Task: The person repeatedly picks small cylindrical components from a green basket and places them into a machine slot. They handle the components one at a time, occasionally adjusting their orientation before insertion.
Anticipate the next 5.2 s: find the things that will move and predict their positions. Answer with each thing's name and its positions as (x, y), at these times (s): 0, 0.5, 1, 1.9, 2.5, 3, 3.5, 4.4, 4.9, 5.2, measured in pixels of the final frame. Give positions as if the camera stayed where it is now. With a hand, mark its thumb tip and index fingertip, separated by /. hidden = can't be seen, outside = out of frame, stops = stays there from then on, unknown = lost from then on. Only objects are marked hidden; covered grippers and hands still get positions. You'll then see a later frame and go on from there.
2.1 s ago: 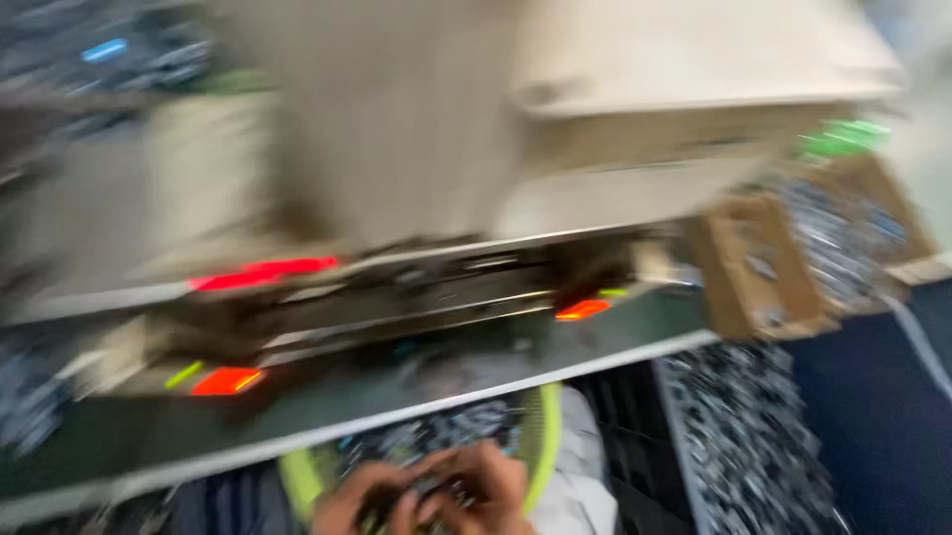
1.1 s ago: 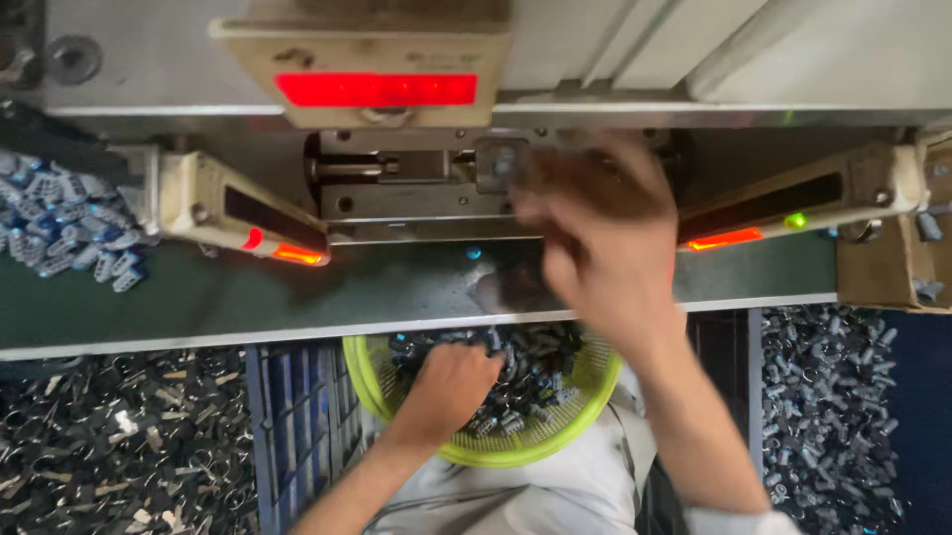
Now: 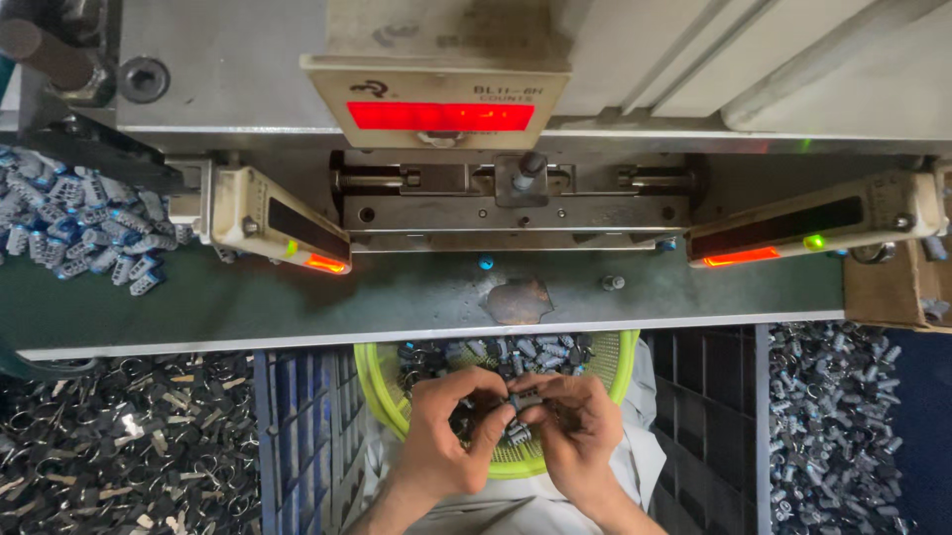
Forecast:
grey and blue lock cylinder: (524, 400) (552, 361) (530, 193) hidden hidden hidden hidden hidden hidden hidden
grey and blue lock cylinder: hidden hidden hidden (497, 400) (530, 181) (524, 181) (524, 181) hidden hidden hidden
grey and blue lock cylinder: hidden hidden hidden hidden hidden hidden hidden (544, 401) (555, 192) (535, 177)
left hand: (509, 412)/(500, 398) (439, 388)/(450, 378) (430, 413)/(455, 429) (478, 411)/(467, 396) (474, 447)/(474, 428) (515, 378)/(499, 385) (514, 367)/(503, 379) (522, 416)/(515, 406) (487, 311)/(453, 324) (487, 313)/(454, 327)
right hand: (535, 410)/(548, 391) (549, 368)/(575, 346) (563, 182)/(549, 182) (496, 407)/(515, 384) (569, 184)/(559, 170) (580, 328)/(563, 313) (565, 373)/(557, 363) (543, 406)/(568, 394) (589, 212)/(572, 191) (563, 174)/(533, 164)

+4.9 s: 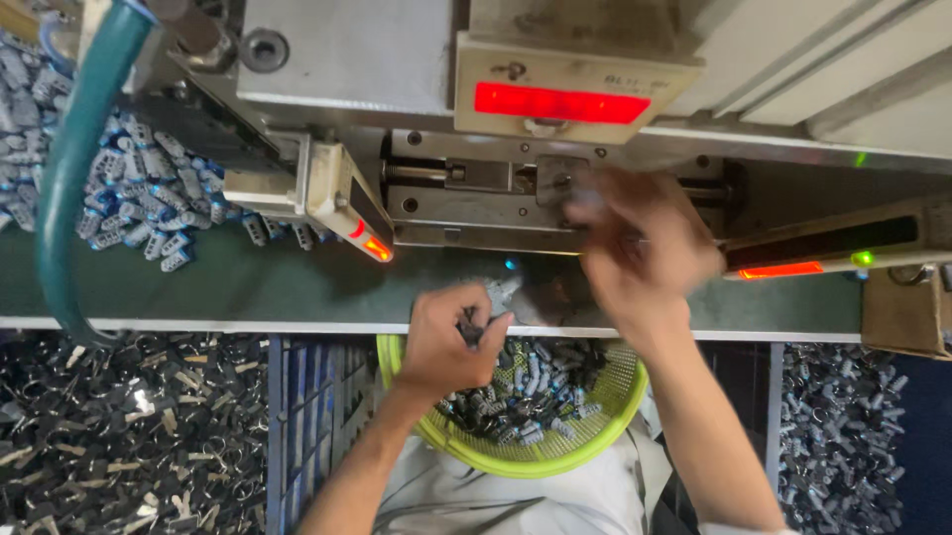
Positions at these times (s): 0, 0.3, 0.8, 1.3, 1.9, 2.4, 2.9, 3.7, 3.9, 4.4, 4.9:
grey and blue lock cylinder: (585, 198) (569, 182) (565, 184) (565, 184) hidden hidden hidden hidden hidden hidden hidden
grey and blue lock cylinder: hidden hidden hidden (533, 408) (569, 188) (569, 184) (569, 184) hidden hidden hidden hidden
left hand: (507, 313)/(472, 325) (505, 315)/(471, 328) (504, 407)/(483, 419) (510, 424)/(504, 412) (492, 404)/(484, 393) (503, 377)/(507, 382) (518, 424)/(522, 401) (535, 427)/(526, 416) (533, 432)/(520, 420) (534, 448)/(527, 431) (518, 436)/(515, 423)
right hand: (620, 220)/(607, 197) (600, 180)/(573, 167) (512, 405)/(511, 394) (536, 407)/(560, 392) (601, 202)/(590, 183) (616, 235)/(599, 198) (527, 418)/(536, 379) (547, 407)/(558, 397) (549, 414)/(560, 405) (548, 423)/(562, 416) (552, 421)/(572, 416)

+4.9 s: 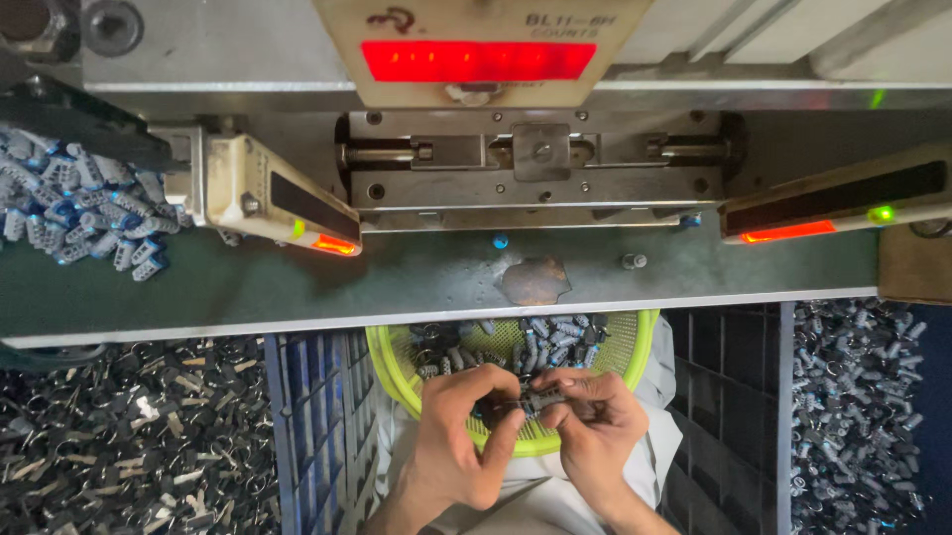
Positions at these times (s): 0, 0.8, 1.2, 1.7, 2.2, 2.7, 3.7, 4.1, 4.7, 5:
grey and blue lock cylinder: (544, 398) (605, 277) (542, 161) (544, 156) (544, 156) hidden hidden hidden hidden hidden
grey and blue lock cylinder: hidden hidden hidden hidden (531, 393) (573, 317) (545, 160) (545, 160) (545, 160) hidden
grey and blue lock cylinder: hidden hidden hidden hidden hidden hidden hidden hidden (550, 393) (581, 360)
left hand: (516, 417)/(511, 404) (461, 377)/(471, 373) (450, 397)/(459, 407) (448, 404)/(460, 419) (508, 407)/(506, 390) (430, 473)/(457, 449) (540, 399)/(522, 384) (531, 399)/(526, 386) (539, 402)/(528, 400) (480, 377)/(485, 367)
right hand: (554, 396)/(574, 390) (599, 273)/(649, 253) (580, 151)/(566, 149) (583, 324)/(609, 329) (535, 395)/(559, 381) (563, 320)/(600, 306) (593, 255)/(584, 236) (570, 400)/(565, 363) (549, 397)/(576, 379) (572, 375)/(596, 343)

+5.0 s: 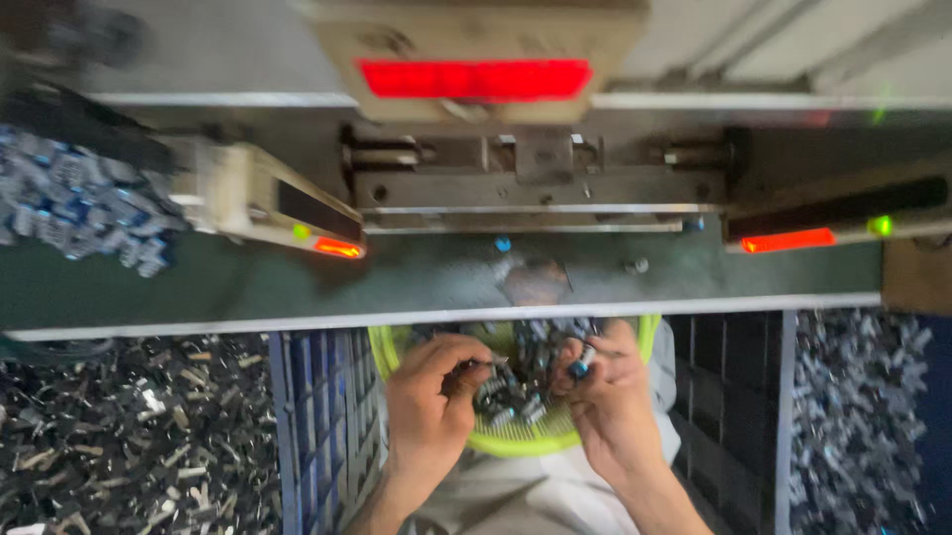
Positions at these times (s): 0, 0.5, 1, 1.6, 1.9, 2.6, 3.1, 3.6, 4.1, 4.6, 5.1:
grey and blue lock cylinder: (583, 360) (555, 143) (552, 151) (552, 151) hidden hidden hidden hidden hidden hidden hidden
grey and blue lock cylinder: hidden hidden hidden (555, 386) (569, 362) (561, 152) (559, 153) hidden hidden hidden hidden
grey and blue lock cylinder: hidden hidden hidden hidden hidden hidden hidden (561, 379) (540, 406) (588, 194) (557, 143)
left hand: (481, 375)/(487, 365) (480, 399)/(491, 416) (506, 411)/(504, 415) (532, 397)/(526, 380) (499, 418)/(494, 397) (448, 406)/(453, 390) (485, 396)/(482, 386) (542, 401)/(530, 373) (519, 411)/(515, 394) (478, 386)/(489, 374) (441, 380)/(457, 403)
right hand: (574, 375)/(598, 343) (579, 135)/(565, 128) (625, 243)/(592, 198) (558, 391)/(573, 374) (560, 366)/(583, 365) (573, 158)/(565, 169) (515, 394)/(521, 369) (544, 398)/(558, 373) (558, 400)/(567, 395) (583, 200)/(575, 164) (569, 141)/(569, 134)

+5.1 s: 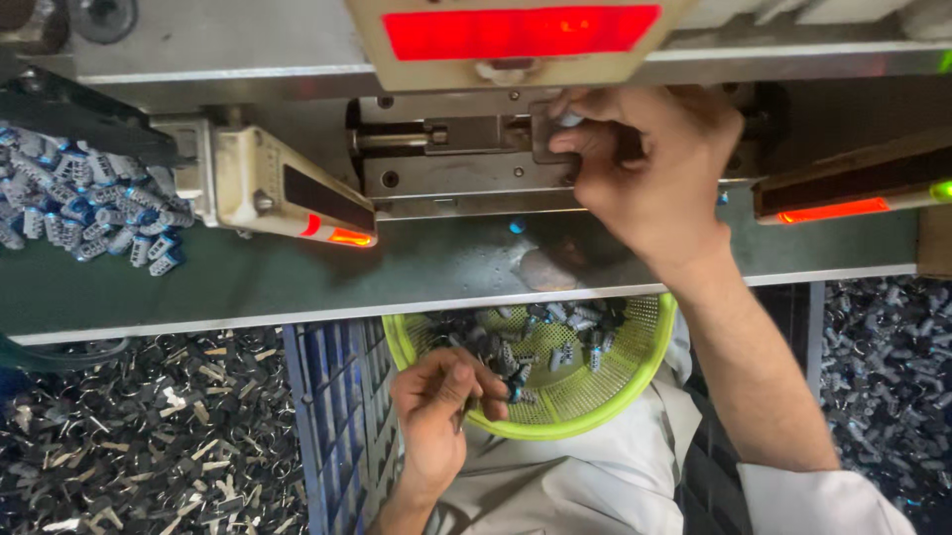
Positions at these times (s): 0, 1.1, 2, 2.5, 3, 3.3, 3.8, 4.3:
grey and blue lock cylinder: hidden hidden (562, 373) (676, 283) (585, 109) (569, 129) stops
grey and blue lock cylinder: hidden hidden hidden hidden hidden hidden (545, 384) (590, 341)
bunch of black-headed keys: hidden hidden (517, 388) (490, 385) (501, 380) (500, 380) (507, 388) (471, 378)
left hand: (457, 366)/(474, 388) (437, 360)/(457, 370) (528, 388)/(544, 373) (487, 387)/(484, 401) (503, 411)/(483, 429) (492, 392)/(474, 416) (529, 382)/(522, 360) (511, 426)/(522, 412)
right hand: (583, 115)/(582, 107) (538, 385)/(551, 341) (567, 384)/(584, 364) (660, 301)/(679, 273) (615, 107)/(620, 95) (622, 170)/(594, 158) (573, 380)/(586, 367) (584, 346)/(607, 330)

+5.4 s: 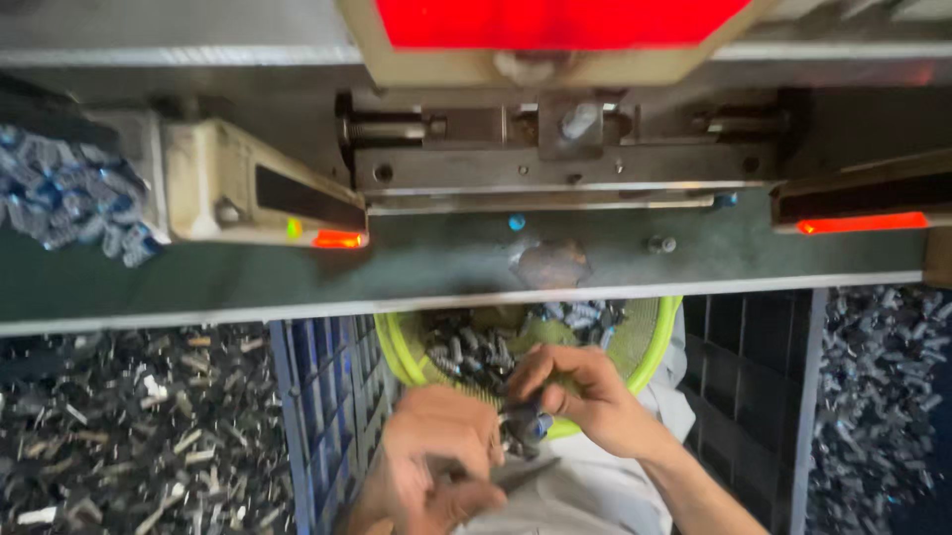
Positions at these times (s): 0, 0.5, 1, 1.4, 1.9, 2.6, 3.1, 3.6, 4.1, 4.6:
grey and blue lock cylinder: (531, 425) (549, 388) (656, 288) (583, 113) (581, 129) hidden hidden hidden hidden hidden
grey and blue lock cylinder: hidden hidden hidden hidden (527, 374) (609, 334) (617, 103) (576, 121) (576, 121) hidden
grey and blue lock cylinder: hidden hidden hidden hidden hidden hidden hidden hidden (535, 386) (613, 121)
bunch of black-headed keys: hidden (498, 403) (491, 394) (482, 378) (491, 383) (482, 419) (484, 431) (456, 422) (483, 397) (477, 403)
left hand: (513, 511)/(474, 487) (530, 395)/(521, 384) (511, 397)/(522, 387) (487, 375)/(476, 349) (516, 392)/(513, 364) (513, 419)/(514, 406) (501, 445)/(502, 446) (488, 439)/(480, 433) (516, 393)/(514, 382) (514, 410)/(504, 399)
right hand: (532, 401)/(520, 395) (562, 385)/(582, 365) (655, 276)/(701, 276) (602, 121)/(587, 114) (572, 382)/(554, 376) (589, 345)/(630, 317) (634, 88)/(613, 89) (522, 398)/(515, 365) (542, 386)/(550, 372) (640, 145)/(653, 103)

